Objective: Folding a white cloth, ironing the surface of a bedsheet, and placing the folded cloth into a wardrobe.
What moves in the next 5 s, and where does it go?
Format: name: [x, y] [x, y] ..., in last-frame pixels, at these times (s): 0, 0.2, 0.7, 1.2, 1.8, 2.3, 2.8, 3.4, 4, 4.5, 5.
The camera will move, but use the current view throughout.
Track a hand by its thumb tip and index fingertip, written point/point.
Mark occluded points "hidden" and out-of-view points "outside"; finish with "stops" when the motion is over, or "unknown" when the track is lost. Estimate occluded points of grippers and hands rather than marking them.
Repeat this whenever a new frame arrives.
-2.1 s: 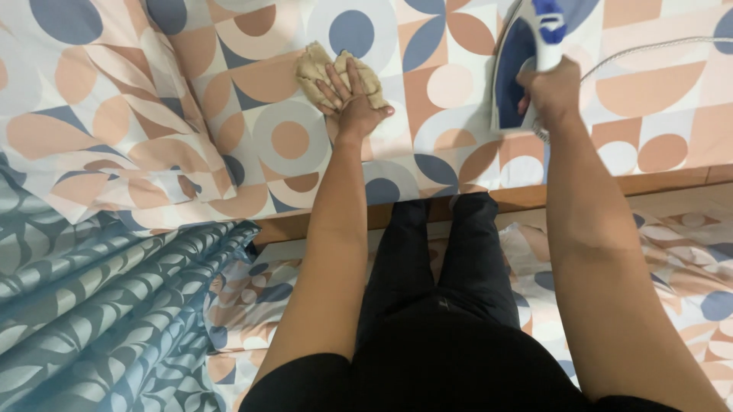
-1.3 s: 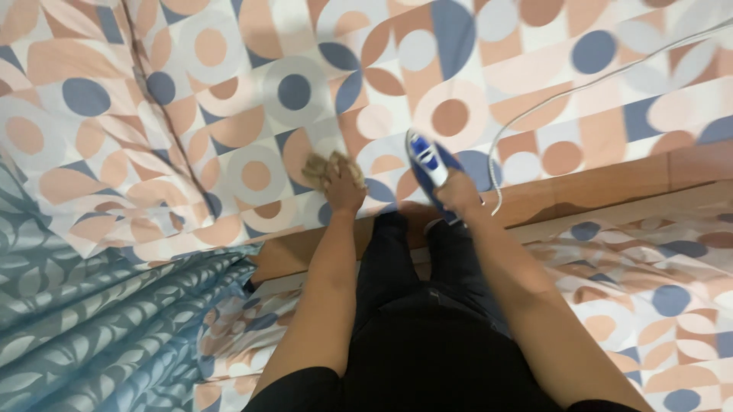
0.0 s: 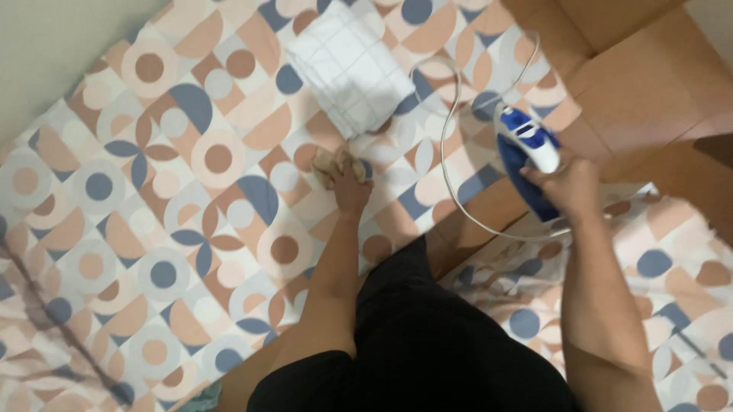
blue and white iron: [531, 160] [643, 30] [492, 89] [445, 123] [427, 53] [420, 63] stops
crumpled beige rag: [339, 167] [345, 154] [358, 163] stops
folded white checked cloth: [349, 71] [349, 71] [349, 71] [347, 77] [347, 80] [344, 93] [343, 90] [315, 91] [337, 136] [418, 111] [496, 101]
left hand: [372, 181]/[347, 156] [376, 169]/[355, 146] [382, 139]/[358, 132] [371, 104]/[334, 123] [361, 85]/[341, 92] [355, 104]/[343, 110] [359, 99]/[345, 103] [343, 110]/[328, 107] [354, 152]/[339, 146] [400, 142]/[389, 129] [469, 110]/[458, 94]
right hand: [525, 172]/[545, 147] [604, 87]/[646, 66] [489, 90]/[497, 86] [445, 131]/[452, 122] [424, 50]/[431, 54] [521, 56]/[547, 36] [543, 69]/[563, 64] [358, 42]/[341, 38] [378, 60]/[375, 35] [450, 103]/[439, 86] [538, 107]/[536, 84]

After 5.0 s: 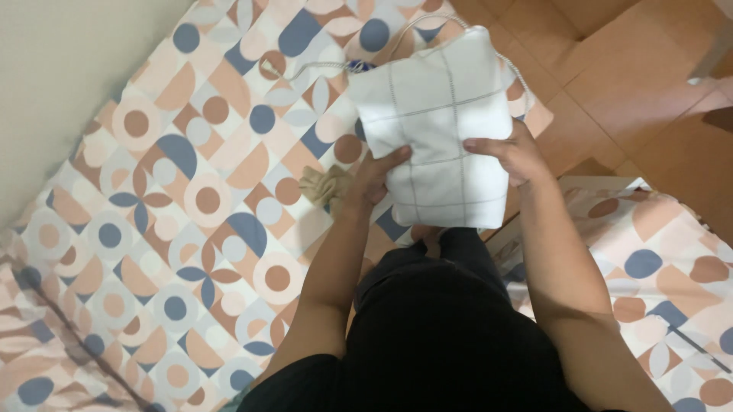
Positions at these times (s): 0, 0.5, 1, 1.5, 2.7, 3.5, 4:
folded white checked cloth: [441, 132] [655, 100] outside outside outside outside outside
left hand: [407, 151]/[402, 129] [614, 105]/[594, 79] outside/[712, 52] [674, 50]/[642, 37] outside outside outside
right hand: [468, 147]/[468, 121] [718, 115]/[722, 85] outside outside outside outside outside

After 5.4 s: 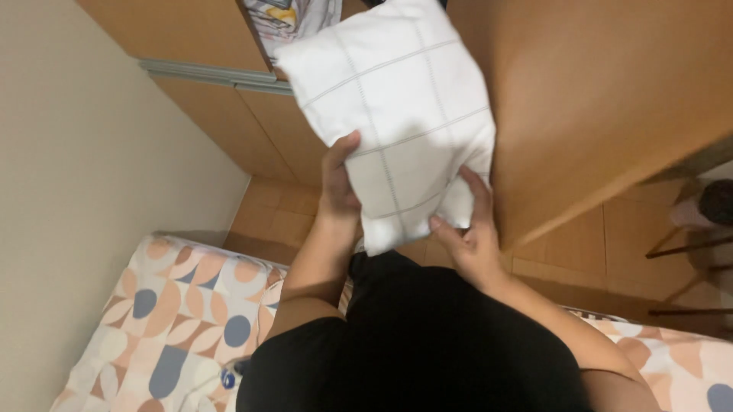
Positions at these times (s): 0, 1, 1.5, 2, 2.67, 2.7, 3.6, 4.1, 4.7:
folded white checked cloth: [395, 120] [324, 74] outside outside outside outside outside outside outside
left hand: [354, 139]/[377, 120] [305, 55]/[326, 66] [255, 32]/[285, 38] [280, 3]/[321, 10] [292, 2]/[294, 7] outside/[293, 3] outside outside/[254, 12] outside
right hand: [433, 218]/[466, 171] [367, 98]/[368, 108] [354, 7]/[368, 8] outside outside outside outside outside outside

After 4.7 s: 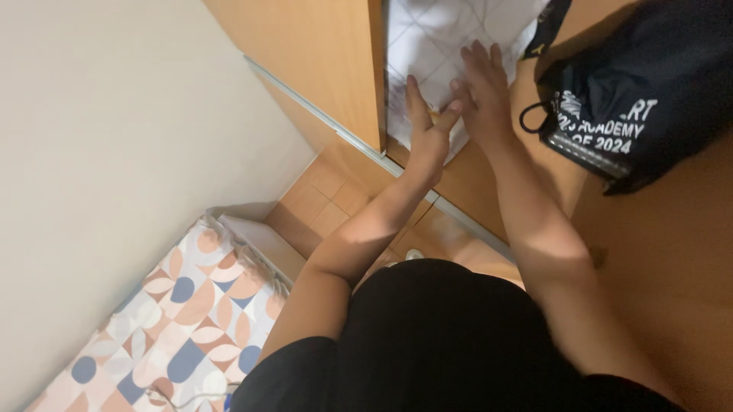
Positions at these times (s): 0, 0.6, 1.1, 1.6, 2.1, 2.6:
left hand: [457, 104]/[411, 79] [464, 162]/[452, 115] [484, 245]/[499, 209] [474, 252]/[493, 214] [445, 269]/[436, 207] [399, 248]/[418, 173]
right hand: [455, 84]/[462, 55] [475, 168]/[497, 136] [479, 251]/[505, 215] [479, 250]/[514, 222] [460, 254]/[508, 256] [442, 287]/[513, 258]

